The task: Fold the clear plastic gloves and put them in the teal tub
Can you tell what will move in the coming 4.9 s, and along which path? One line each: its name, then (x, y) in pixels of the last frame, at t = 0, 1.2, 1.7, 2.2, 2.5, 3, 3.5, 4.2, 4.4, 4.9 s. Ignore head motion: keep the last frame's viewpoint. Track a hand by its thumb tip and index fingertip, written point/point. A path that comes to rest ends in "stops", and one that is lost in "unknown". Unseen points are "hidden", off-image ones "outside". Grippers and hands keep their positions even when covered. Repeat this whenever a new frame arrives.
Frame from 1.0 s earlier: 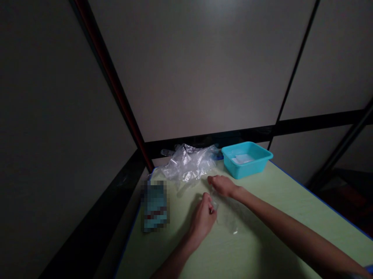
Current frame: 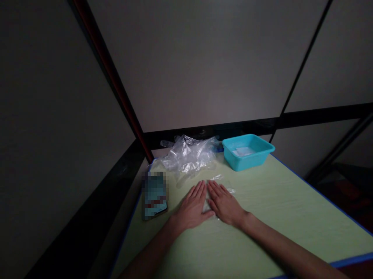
left hand: (214, 213)/(208, 186) (207, 225)/(210, 221) (206, 218)/(209, 222) (207, 218)/(207, 223) (208, 220)/(209, 224) (206, 233)/(211, 221) (204, 226)/(210, 210) (204, 206)/(205, 211) (203, 200)/(203, 206) (201, 195)/(201, 188)
right hand: (210, 201)/(207, 185) (234, 218)/(236, 223) (233, 220)/(235, 221) (221, 217)/(224, 220) (221, 220)/(218, 219) (229, 217)/(222, 212) (226, 218)/(222, 215) (231, 206)/(221, 191) (231, 196)/(224, 183) (229, 190)/(227, 179)

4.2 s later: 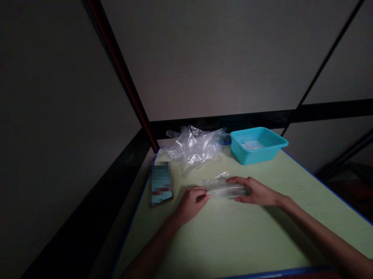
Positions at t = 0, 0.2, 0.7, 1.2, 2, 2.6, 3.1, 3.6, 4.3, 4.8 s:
clear plastic glove: (223, 188) (222, 184) (221, 183) (220, 183) (217, 185) (215, 185) (214, 184) (214, 185) (218, 184) (223, 183)
left hand: (208, 197)/(209, 202) (207, 191)/(207, 196) (206, 186)/(206, 180) (204, 186)/(203, 176) (204, 186)/(200, 176) (202, 182)/(205, 174) (215, 198)/(213, 178) unknown
right hand: (237, 199)/(227, 183) (236, 189)/(230, 176) (235, 183)/(233, 172) (237, 181)/(235, 171) (219, 198)/(217, 178) (219, 199)/(216, 176) (217, 204)/(213, 178) (217, 204)/(213, 180) (229, 195)/(228, 172) (237, 180)/(236, 164)

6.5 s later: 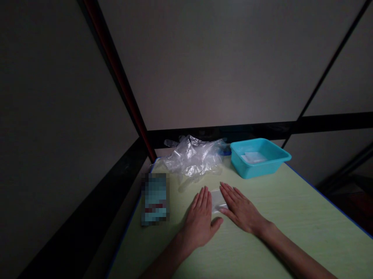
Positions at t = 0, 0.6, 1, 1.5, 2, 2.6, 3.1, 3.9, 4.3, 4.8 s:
clear plastic glove: (216, 201) (217, 200) (218, 204) (230, 211) (230, 210) (230, 206) (230, 205) (230, 203) (229, 206) (226, 203)
left hand: (222, 220)/(212, 194) (213, 215)/(206, 188) (205, 207)/(207, 190) (222, 226)/(232, 224) (229, 237)/(234, 233) (229, 227)/(230, 231) (224, 226)/(230, 230) (227, 221)/(230, 222) (227, 218)/(229, 224) (218, 207)/(217, 197)
right hand: (221, 211)/(220, 189) (228, 205)/(227, 184) (234, 201)/(225, 193) (235, 204)/(229, 201) (253, 235)/(247, 232) (247, 231)/(247, 234) (249, 229)/(250, 233) (247, 224)/(241, 220) (244, 216)/(241, 219) (234, 197)/(236, 201)

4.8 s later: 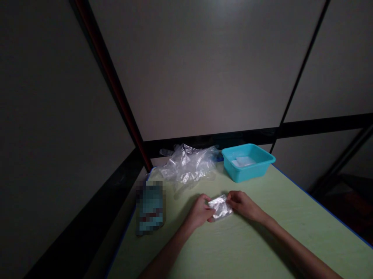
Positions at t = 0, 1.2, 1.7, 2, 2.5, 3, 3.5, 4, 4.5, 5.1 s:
clear plastic glove: (220, 207) (216, 209) (222, 212) (221, 212) (222, 209) (221, 208) (221, 208) (221, 203) (228, 218) (228, 221)
left hand: (212, 212)/(211, 202) (207, 209)/(205, 196) (232, 230)/(221, 202) (233, 236)/(222, 203) (225, 236)/(218, 200) (222, 230)/(217, 200) (221, 228)/(218, 201) (217, 216)/(221, 205) (218, 212)/(218, 214) unknown
right hand: (227, 201)/(229, 205) (219, 227)/(215, 198) (222, 228)/(216, 200) (221, 229)/(216, 200) (232, 221)/(225, 211) (232, 213)/(228, 214) (231, 212)/(227, 213) (229, 207)/(224, 207) (228, 199)/(225, 192) (226, 204)/(224, 196)

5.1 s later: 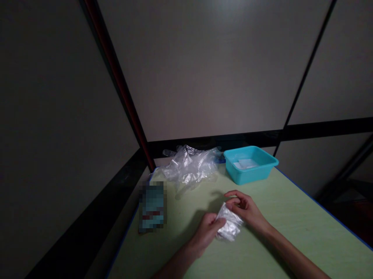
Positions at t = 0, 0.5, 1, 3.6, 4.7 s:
clear plastic glove: (229, 222) (226, 214) (227, 218) (226, 219) (231, 220)
right hand: (227, 206)/(225, 197) (227, 206)/(230, 211) (228, 212)/(230, 218) (229, 201)/(232, 211) (229, 202)/(234, 210)

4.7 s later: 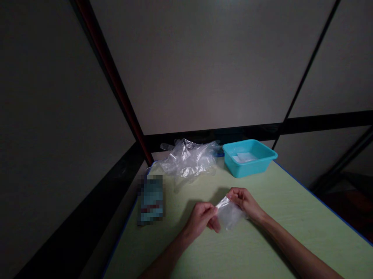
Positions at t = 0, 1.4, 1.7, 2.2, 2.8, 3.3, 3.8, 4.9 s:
clear plastic glove: (229, 212) (223, 205) (223, 205) (222, 203) (222, 205) (221, 204) (220, 203) (221, 209)
left hand: (221, 207)/(217, 219) (220, 203)/(221, 211) (219, 202)/(220, 207) (215, 199)/(220, 207) (220, 203)/(218, 201) (218, 201)/(220, 203) (216, 200)/(218, 203) (219, 206)/(224, 203)
right hand: (227, 195)/(232, 203) (228, 189)/(228, 195) (229, 190)/(230, 195) (230, 190)/(231, 195) (229, 191)/(231, 197) (228, 192)/(230, 196) (219, 203)/(222, 199) (228, 211)/(221, 210)

